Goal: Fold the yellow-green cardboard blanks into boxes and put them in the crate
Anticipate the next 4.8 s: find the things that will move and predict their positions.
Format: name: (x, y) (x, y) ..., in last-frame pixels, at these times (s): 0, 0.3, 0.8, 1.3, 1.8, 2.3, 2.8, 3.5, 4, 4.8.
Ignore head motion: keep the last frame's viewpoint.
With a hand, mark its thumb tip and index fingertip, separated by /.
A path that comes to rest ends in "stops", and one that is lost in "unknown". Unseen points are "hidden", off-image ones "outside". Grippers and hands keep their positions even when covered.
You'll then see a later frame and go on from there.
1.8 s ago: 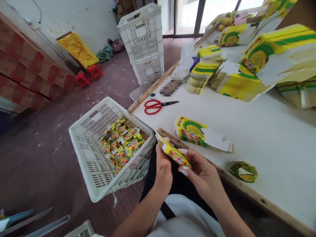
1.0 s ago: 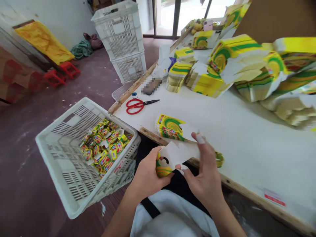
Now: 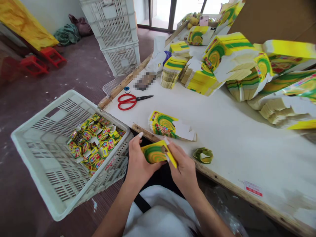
yellow-green cardboard box: (169, 125) (169, 125) (169, 125) (169, 125) (163, 124) (132, 151) (158, 149) (165, 163) (157, 156) (152, 153)
left hand: (161, 159)/(144, 136) (149, 150)/(141, 139) (149, 148)/(143, 139) unknown
right hand: (170, 156)/(164, 139) (168, 156)/(173, 137) (165, 160)/(160, 154) (173, 137)/(176, 122) (171, 137)/(176, 124) (145, 170)/(146, 156) (177, 153)/(165, 156) (167, 154)/(160, 139) (167, 159)/(160, 141) (169, 157)/(158, 152)

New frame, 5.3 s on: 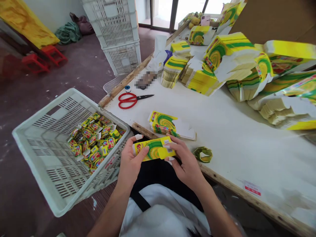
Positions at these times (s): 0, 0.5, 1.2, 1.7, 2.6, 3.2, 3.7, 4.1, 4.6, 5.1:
yellow-green cardboard box: (154, 149) (86, 138) hidden hidden hidden hidden hidden hidden hidden hidden
yellow-green cardboard box: (169, 124) (166, 124) (129, 153) (148, 148) (164, 163) (152, 151) (153, 150) (151, 156) (153, 155) (158, 151)
left hand: (150, 146)/(142, 139) (99, 135)/(88, 132) (135, 147)/(140, 142) (144, 150)/(143, 144) (159, 169)/(163, 152) (149, 148)/(139, 138) (147, 146)/(138, 137) (146, 147)/(136, 139) (147, 147)/(138, 140) (149, 147)/(142, 140)
right hand: (167, 156)/(163, 146) (175, 133)/(174, 121) (148, 168)/(149, 151) (163, 154)/(158, 155) (160, 157)/(156, 139) (166, 156)/(159, 141) (165, 155)/(158, 149) (166, 160)/(158, 155) (167, 160)/(159, 155) (163, 156)/(169, 138)

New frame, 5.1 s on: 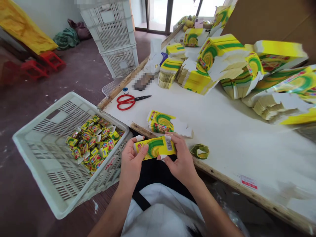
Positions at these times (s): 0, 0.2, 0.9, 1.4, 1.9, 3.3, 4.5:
yellow-green cardboard box: (166, 123) (166, 123) (161, 121) (132, 147) (146, 147) (153, 152) (151, 148)
left hand: (147, 145)/(141, 139) (147, 146)/(143, 142) (135, 143)/(128, 136) (119, 148)/(135, 139) (138, 162)/(127, 130) (161, 158)/(155, 143) (146, 143)/(139, 137)
right hand: (161, 154)/(166, 136) (160, 153)/(165, 132) (171, 132)/(172, 120) (142, 165)/(143, 150) (169, 147)/(158, 147) (162, 156)/(150, 144) (166, 154)/(157, 149)

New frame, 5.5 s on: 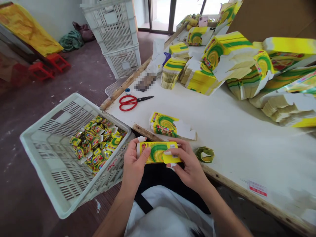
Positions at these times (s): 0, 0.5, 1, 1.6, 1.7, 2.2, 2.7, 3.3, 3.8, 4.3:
yellow-green cardboard box: (170, 126) (170, 126) (165, 124) (127, 153) (131, 153) (151, 145) (161, 158) (170, 161) (161, 154) (153, 152)
left hand: (151, 147)/(144, 140) (143, 147)/(139, 142) (112, 145)/(100, 141) (113, 153)/(137, 136) (118, 153)/(137, 136) (143, 144)/(142, 144) (162, 168)/(159, 145) (168, 171)/(165, 153) (162, 159)/(147, 141) (149, 149)/(139, 141)
right hand: (169, 160)/(166, 152) (162, 158)/(168, 135) (176, 132)/(172, 121) (141, 176)/(143, 159) (140, 177)/(141, 161) (163, 154)/(162, 152) (170, 159)/(171, 146) (165, 151)/(167, 136) (174, 154)/(168, 137) (168, 157)/(157, 148)

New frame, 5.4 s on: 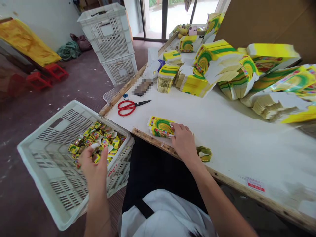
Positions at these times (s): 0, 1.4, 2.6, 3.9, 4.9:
yellow-green cardboard box: (162, 127) (154, 151) (165, 150) hidden hidden
yellow-green cardboard box: hidden (166, 127) (166, 127) (162, 127) (149, 148)
right hand: (173, 135)/(169, 125) (171, 154)/(160, 159) (176, 152)/(172, 135) (173, 135)/(169, 125) (171, 152)/(162, 151)

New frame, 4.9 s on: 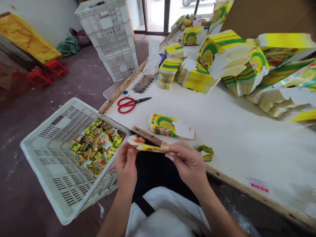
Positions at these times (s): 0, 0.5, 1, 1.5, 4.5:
yellow-green cardboard box: (148, 147) (162, 157) (165, 164) (158, 150) hidden
yellow-green cardboard box: (168, 126) (168, 126) (168, 126) (168, 126) (153, 145)
right hand: (171, 151)/(162, 150) (170, 156)/(174, 133) (168, 155)/(157, 141) (170, 153)/(165, 137) (171, 147)/(163, 146)

